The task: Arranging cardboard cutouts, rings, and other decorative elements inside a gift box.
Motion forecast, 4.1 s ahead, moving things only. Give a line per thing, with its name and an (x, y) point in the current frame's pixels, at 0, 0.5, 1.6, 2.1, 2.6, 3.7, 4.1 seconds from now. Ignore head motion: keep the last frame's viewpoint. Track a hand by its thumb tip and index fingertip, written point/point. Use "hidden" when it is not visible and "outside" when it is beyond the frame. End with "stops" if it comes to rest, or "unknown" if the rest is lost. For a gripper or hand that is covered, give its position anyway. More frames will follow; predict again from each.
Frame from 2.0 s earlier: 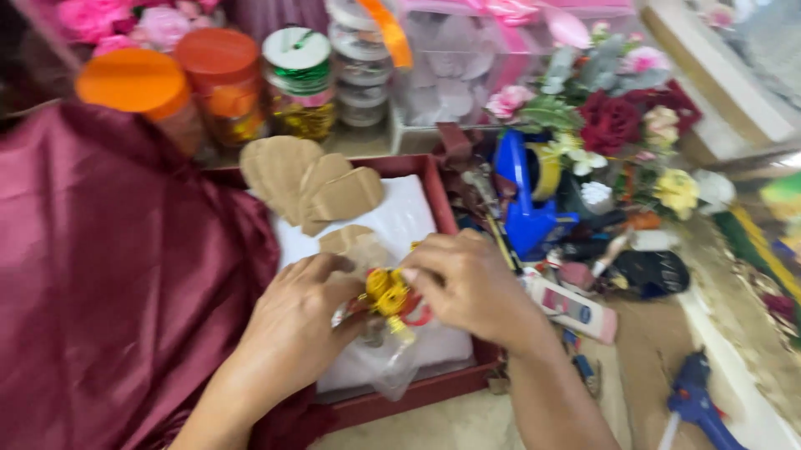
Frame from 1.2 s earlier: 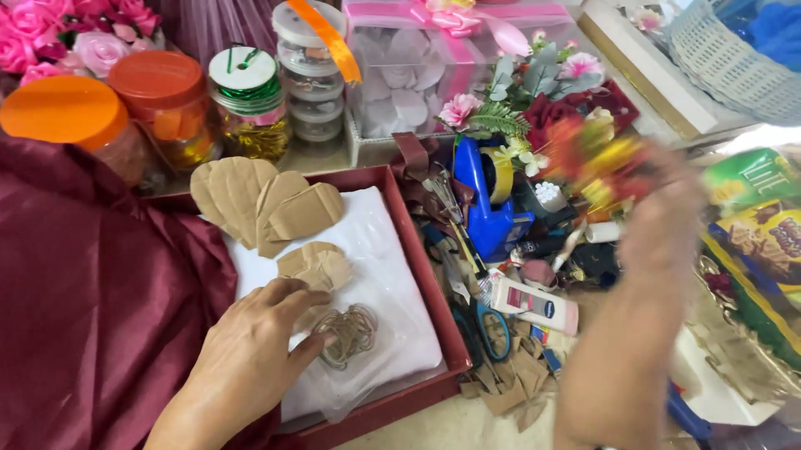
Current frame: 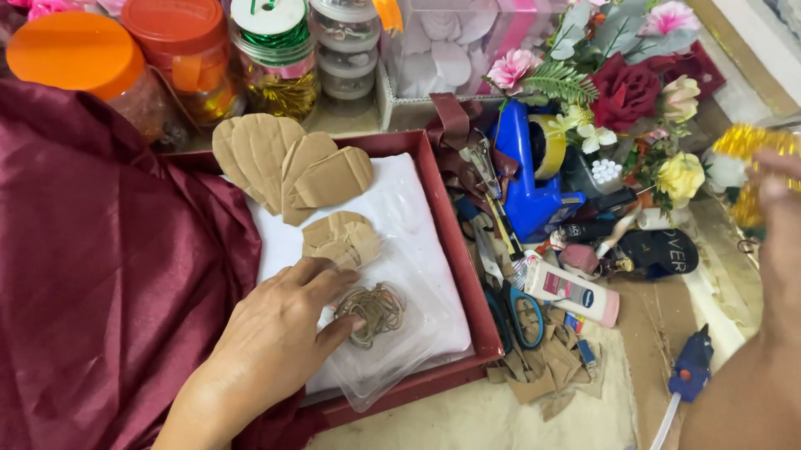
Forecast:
gold tinsel ribbon piece: (755, 160) (632, 255) (499, 238) stops
pale pink lotion bottle: (572, 292) (572, 292) (572, 292) (572, 292) (572, 292) (550, 287) (551, 290)
right hand: (765, 185)/(754, 162) (653, 287)/(637, 272) unknown

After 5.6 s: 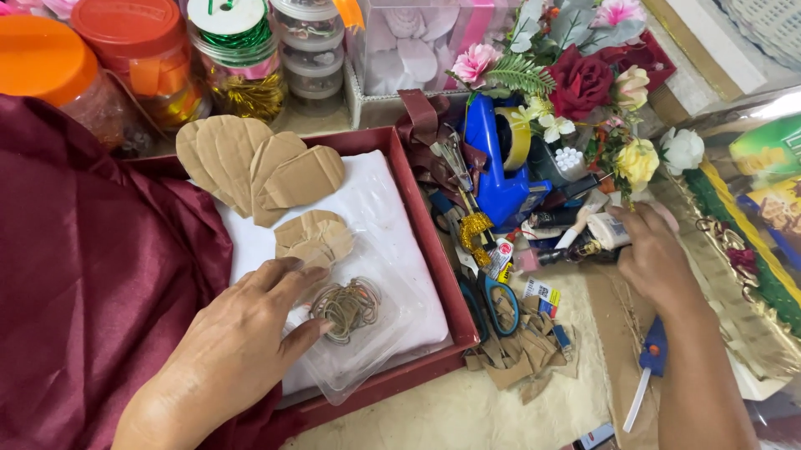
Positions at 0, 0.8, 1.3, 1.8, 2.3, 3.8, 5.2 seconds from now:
pink nail polish bottle: (532, 259) (564, 274) (580, 274) (588, 279) stops
right hand: (637, 257)/(613, 210) (571, 292)/(576, 290) (574, 290)/(593, 266) (494, 260)/(522, 273) (502, 258)/(510, 264) (497, 275)/(502, 252) (646, 143)/(645, 144)

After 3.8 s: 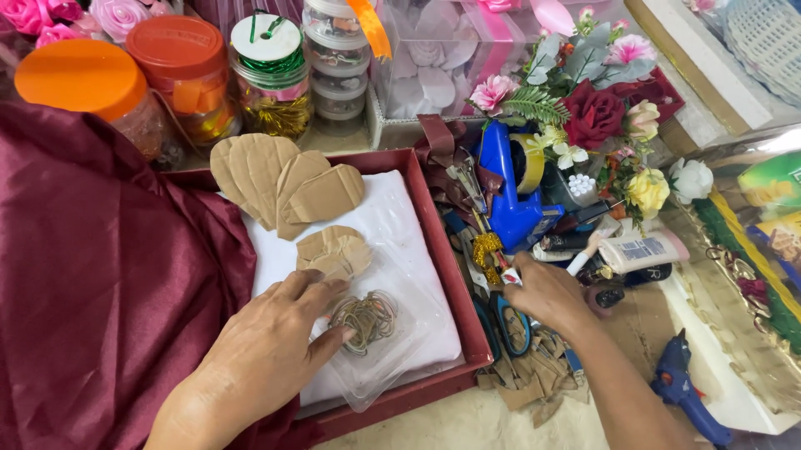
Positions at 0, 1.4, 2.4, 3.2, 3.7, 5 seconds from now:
small metal tool: (463, 179) (463, 179) (455, 174) (490, 240) hidden (474, 226)
small cardboard scrap: hidden hidden hidden hidden (468, 201) (501, 227)
right hand: (509, 292)/(513, 271) (654, 170)/(653, 172) (459, 188)/(456, 160) (508, 256)/(503, 229) (495, 228)/(470, 211) (510, 213)/(522, 231)

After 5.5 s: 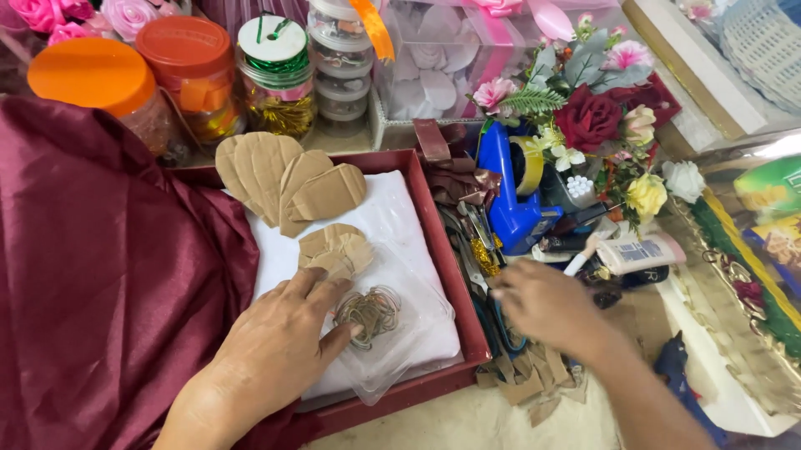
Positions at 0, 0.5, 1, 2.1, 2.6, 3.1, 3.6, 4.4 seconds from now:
blue-handled scissors: (494, 312) (492, 297) (538, 321) (468, 203) stops
clear plastic tray: (382, 330) (382, 330) (382, 330) (382, 330) (382, 330) (382, 330) (382, 330) (418, 295)
bunch of thin metal rings: (367, 314) (367, 314) (367, 314) (367, 314) (367, 314) (367, 314) (367, 314) (407, 273)
left hand: (356, 325)/(348, 279) (356, 324)/(348, 278) (355, 326)/(346, 282) (436, 386)/(424, 401) unknown
right hand: (499, 292)/(493, 286) (491, 311)/(490, 258) (531, 301)/(527, 285) (455, 406)/(447, 425) unknown

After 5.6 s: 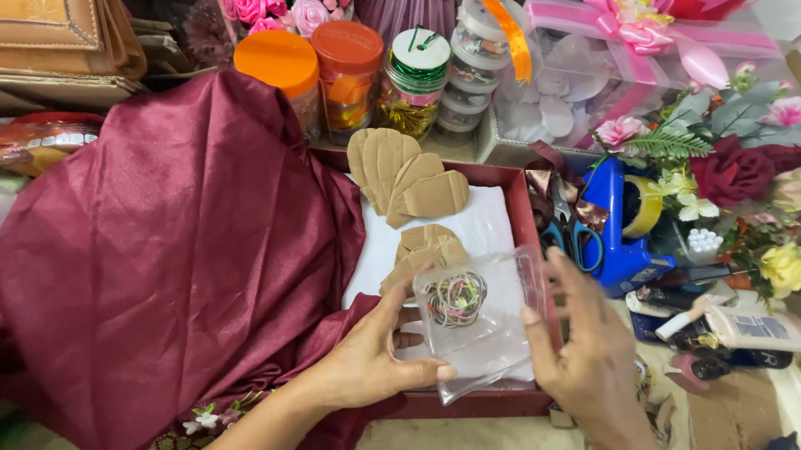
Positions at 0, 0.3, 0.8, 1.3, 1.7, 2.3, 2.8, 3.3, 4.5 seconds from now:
clear plastic tray: (481, 320) (477, 319) (459, 286) (478, 285) (473, 277) (403, 223) (384, 211) (406, 228) (406, 228)
bunch of thin metal rings: (456, 299) (457, 300) (441, 280) (469, 304) stops
left hand: (451, 369)/(438, 275) (452, 369)/(438, 278) (454, 352)/(421, 250) (429, 324)/(465, 267) (420, 304)/(461, 275) (397, 276)/(355, 206) (368, 253)/(315, 220) (461, 273)/(469, 229) (471, 266)/(468, 266)
right hand: (530, 308)/(553, 257) (499, 322)/(483, 297) (518, 297)/(504, 260) (562, 303)/(552, 279) (557, 301)/(549, 275) (505, 270)/(493, 259) (509, 263)/(506, 260) (489, 264)/(495, 264) (519, 264)/(522, 259)

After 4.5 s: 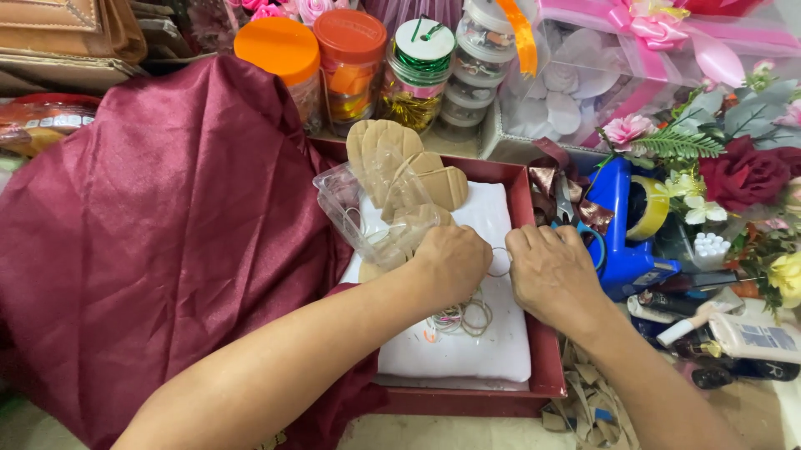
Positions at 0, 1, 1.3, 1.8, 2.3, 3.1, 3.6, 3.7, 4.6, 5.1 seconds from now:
bunch of thin metal rings: (456, 315) (456, 315) (456, 315) (470, 311) (469, 303) (459, 294) (449, 285) (445, 280) (441, 299) (441, 299)
thin pink ring: (498, 261) (496, 237) (446, 232) (362, 223) (362, 223) (362, 223) (362, 223) hidden hidden hidden
thin gold ring: hidden hidden hidden hidden hidden hidden hidden hidden (416, 241) (451, 249)
thin silver rings: hidden hidden hidden hidden hidden hidden hidden (431, 268) (388, 241) (370, 224)
left hand: (468, 263)/(465, 263) (422, 209)/(431, 209) (365, 193)/(375, 189) (435, 299)/(441, 298) (427, 295)/(431, 288) (445, 281)/(448, 274) (431, 266)/(443, 258) (420, 258)/(434, 250) (377, 230)/(395, 218) (357, 220)/(369, 201)
right hand: (517, 263)/(520, 258) (521, 238)/(521, 228) (431, 228)/(428, 215) (483, 313)/(485, 304) (493, 304)/(493, 298) (516, 294)/(516, 288) (504, 282)/(505, 275) (496, 273)/(498, 265) (435, 250)/(432, 252) (463, 251)/(457, 260)

